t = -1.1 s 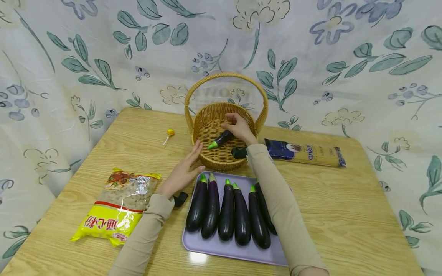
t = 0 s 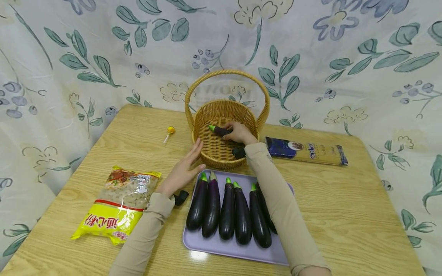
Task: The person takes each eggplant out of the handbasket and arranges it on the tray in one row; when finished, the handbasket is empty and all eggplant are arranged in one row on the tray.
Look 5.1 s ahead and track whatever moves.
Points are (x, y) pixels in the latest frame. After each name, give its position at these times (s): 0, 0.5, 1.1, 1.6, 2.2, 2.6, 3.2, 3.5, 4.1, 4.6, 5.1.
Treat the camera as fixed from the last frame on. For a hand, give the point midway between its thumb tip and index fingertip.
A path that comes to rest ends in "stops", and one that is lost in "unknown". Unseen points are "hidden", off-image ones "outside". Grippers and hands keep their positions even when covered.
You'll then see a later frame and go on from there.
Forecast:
dark purple eggplant with green stem: (226, 133) (225, 131) (233, 131) (236, 130) (242, 138) (250, 145) (264, 156) (264, 158) (273, 167) (282, 179) (287, 190)
right hand: (219, 132) (216, 123) (223, 117) (227, 115) (236, 122) (245, 128) (262, 140) (264, 142) (273, 151) (281, 163) (285, 174)

